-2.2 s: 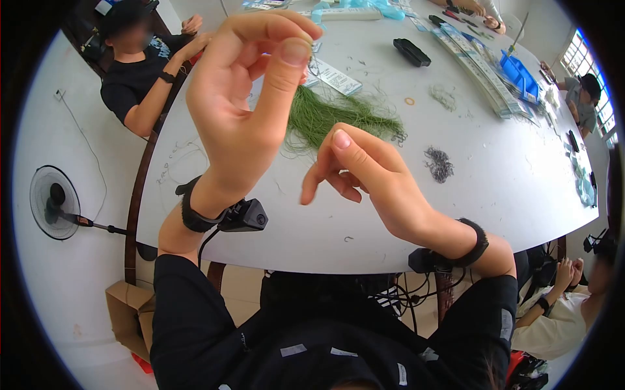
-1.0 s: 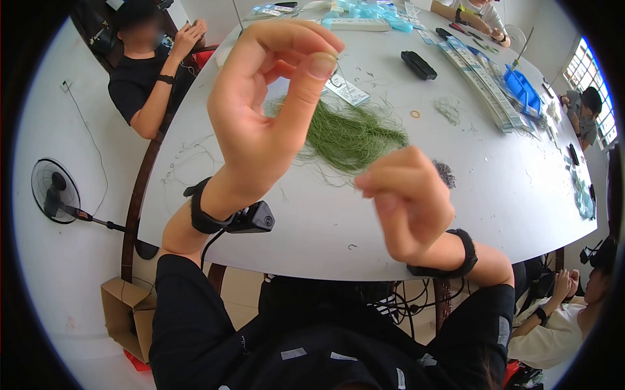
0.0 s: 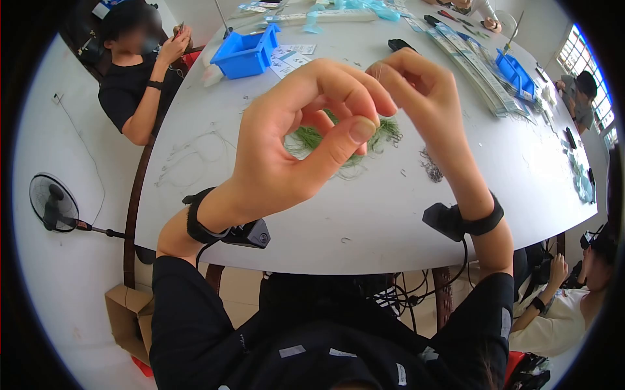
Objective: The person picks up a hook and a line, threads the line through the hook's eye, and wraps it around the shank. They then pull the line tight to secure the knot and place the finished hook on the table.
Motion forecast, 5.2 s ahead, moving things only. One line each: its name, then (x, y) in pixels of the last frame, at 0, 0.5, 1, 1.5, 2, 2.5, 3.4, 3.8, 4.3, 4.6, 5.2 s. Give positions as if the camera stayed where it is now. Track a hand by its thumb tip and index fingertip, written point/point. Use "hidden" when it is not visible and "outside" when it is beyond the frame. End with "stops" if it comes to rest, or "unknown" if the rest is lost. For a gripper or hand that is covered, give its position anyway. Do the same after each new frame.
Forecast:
small metal fishing hook: (376, 136) (392, 201) (379, 143) (356, 121) (356, 117) (346, 106) (347, 120) (374, 164) (368, 141) (356, 120) hidden
thin green fishing line strand: (377, 86) (379, 115) (404, 98) (359, 109) (358, 109) (391, 97) (354, 99) (389, 150) (378, 126) (366, 117) hidden
left hand: (367, 122)/(364, 112) (382, 186)/(389, 186) (369, 129)/(369, 116) (342, 103)/(344, 90) (347, 107)/(344, 92) (336, 103)/(329, 87) (337, 82)/(349, 107) (358, 144)/(357, 129) (346, 135)/(343, 117) (336, 115)/(333, 98) (91, 32)/(98, 26)
right hand: (378, 74)/(372, 81) (384, 93)/(380, 96) (453, 36)/(438, 31) (368, 94)/(337, 141) (362, 123)/(348, 135) (502, 133)/(451, 69) (412, 51)/(397, 61) (380, 94)/(340, 144) (384, 143)/(363, 166) (378, 130)/(385, 121) (546, 46)/(546, 37)

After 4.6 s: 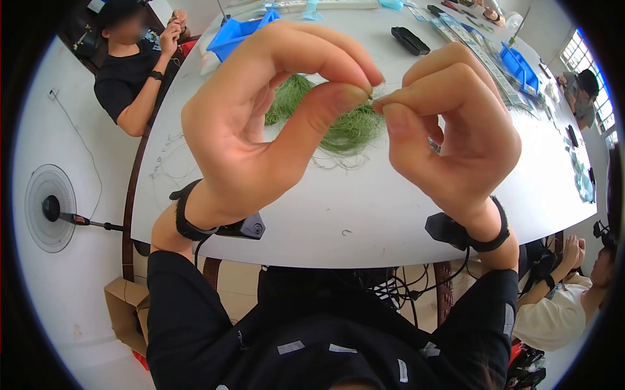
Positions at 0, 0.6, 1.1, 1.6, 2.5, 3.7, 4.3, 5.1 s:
small metal fishing hook: (371, 98) hidden hidden (367, 76) (367, 92) (167, 111) hidden hidden
thin green fishing line strand: (375, 101) hidden hidden (374, 99) (380, 172) (184, 142) (180, 137) (180, 137)
left hand: (350, 92)/(346, 74) (84, 19)/(92, 12) outside (352, 62)/(349, 71) (341, 48)/(352, 47) (271, 264)/(287, 274) (254, 247)/(265, 252) (271, 91)/(264, 86)
right hand: (393, 112)/(400, 103) (557, 40)/(557, 32) (521, 22)/(512, 8) (402, 85)/(396, 69) (382, 94)/(384, 81) (177, 102)/(172, 107) (260, 74)/(264, 74) (276, 69)/(270, 64)

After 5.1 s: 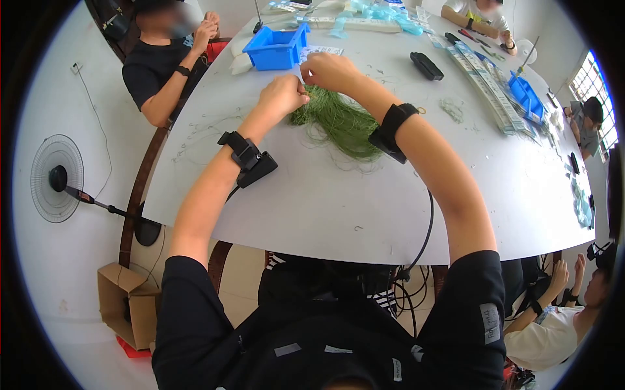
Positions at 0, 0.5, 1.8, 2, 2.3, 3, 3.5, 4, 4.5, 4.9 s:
thin green fishing line strand: (304, 85) (382, 61) (359, 148) (356, 145) (354, 146) (355, 148) (365, 132) (382, 95) (390, 73) (378, 70)
small metal fishing hook: hidden hidden hidden hidden hidden hidden (429, 135) (393, 71) (392, 69) (382, 85)
small cluster of dark hooks: (413, 141) (413, 141) (413, 145) (424, 150) stops
left hand: (303, 98)/(297, 93) (284, 82)/(290, 77) (358, 134)/(352, 130) (355, 130)/(349, 127) (354, 131)/(349, 128) (355, 132)/(350, 129) (368, 116)/(362, 112) (381, 66)/(387, 71) (390, 78)/(386, 69) (376, 61)/(371, 57)
right hand: (309, 79)/(305, 74) outside (429, 164)/(435, 167) (435, 159)/(440, 162) (414, 163)/(420, 165) (431, 151)/(437, 155) (433, 130)/(436, 132) (400, 77)/(395, 80) (397, 76)/(392, 80) (390, 83)/(382, 83)

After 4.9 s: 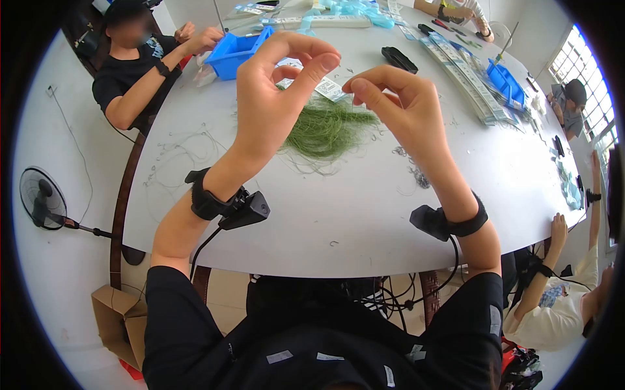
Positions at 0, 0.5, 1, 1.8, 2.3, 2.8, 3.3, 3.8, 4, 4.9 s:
thin green fishing line strand: (342, 72) (338, 201) (322, 211) (301, 192) (298, 187) (291, 177) (277, 174) (287, 182) (300, 178) (282, 176)
small metal fishing hook: (349, 89) hidden hidden (376, 114) (370, 111) (370, 107) (368, 116) (372, 110) stops
left hand: (338, 63)/(332, 58) (376, 117)/(370, 108) (364, 96)/(353, 101) (377, 113)/(362, 125) (367, 110)/(359, 112) (362, 114)/(351, 109) (373, 118)/(359, 118) (368, 115)/(360, 110) (363, 112)/(356, 105) (367, 99)/(354, 94)
right hand: (357, 86)/(349, 87) (332, 142)/(330, 144) (304, 192)/(309, 194) (384, 115)/(389, 108) (379, 113)/(386, 108) (379, 108)/(388, 102) (373, 121)/(385, 107) (374, 118)/(386, 105) (377, 114)/(385, 100) (382, 104)/(391, 100)

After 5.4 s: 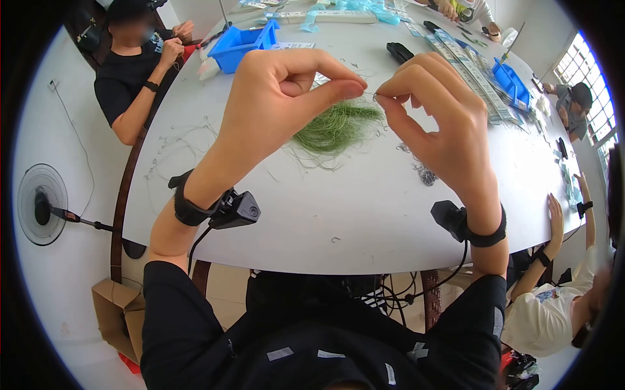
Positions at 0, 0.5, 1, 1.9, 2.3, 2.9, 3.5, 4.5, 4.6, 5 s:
thin green fishing line strand: (296, 161) (342, 158) (329, 164) (385, 131) (374, 82) (300, 166) (312, 161) hidden hidden hidden
small metal fishing hook: (375, 97) (382, 104) (367, 96) (363, 91) (356, 74) (367, 96) (367, 97) hidden hidden hidden
left hand: (355, 94)/(354, 79) (380, 103)/(374, 101) (358, 94)/(350, 93) (354, 87)/(345, 93) (344, 70)/(339, 79) (355, 91)/(344, 100) (345, 87)/(346, 83) unknown
right hand: (392, 103)/(401, 99) (388, 107)/(395, 100) (379, 99)/(387, 98) (491, 353)/(502, 330) (502, 212)/(470, 143) (375, 96)/(379, 87) (391, 96)/(386, 78) (495, 68)/(481, 25) (494, 78)/(482, 31) (501, 59)/(483, 11)

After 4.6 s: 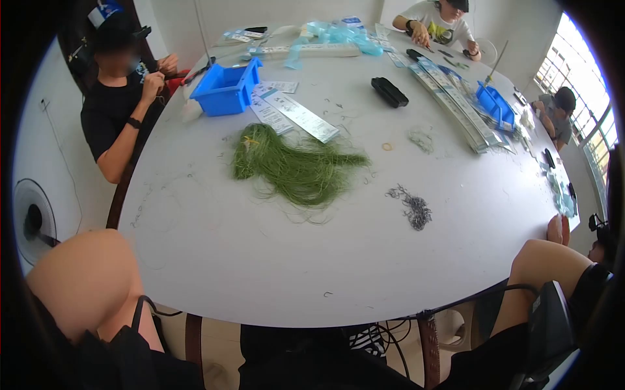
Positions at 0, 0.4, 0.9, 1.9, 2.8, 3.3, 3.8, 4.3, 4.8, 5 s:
thin green fishing line strand: hidden hidden hidden (412, 119) (374, 159) (363, 225) (368, 231) (370, 233) (349, 212) (333, 208)
small metal fishing hook: hidden hidden hidden hidden (321, 149) (347, 203) (352, 239) (354, 244) (336, 218) (327, 197)
right hand: (506, 168)/(500, 106) (519, 148)/(503, 77) (523, 159)/(512, 76) (597, 120)/(564, 55) (518, 124)/(511, 127) (394, 180)/(392, 136) (396, 230)/(402, 187) (393, 232)/(403, 200) (361, 194)/(362, 190) (339, 225)/(347, 221)

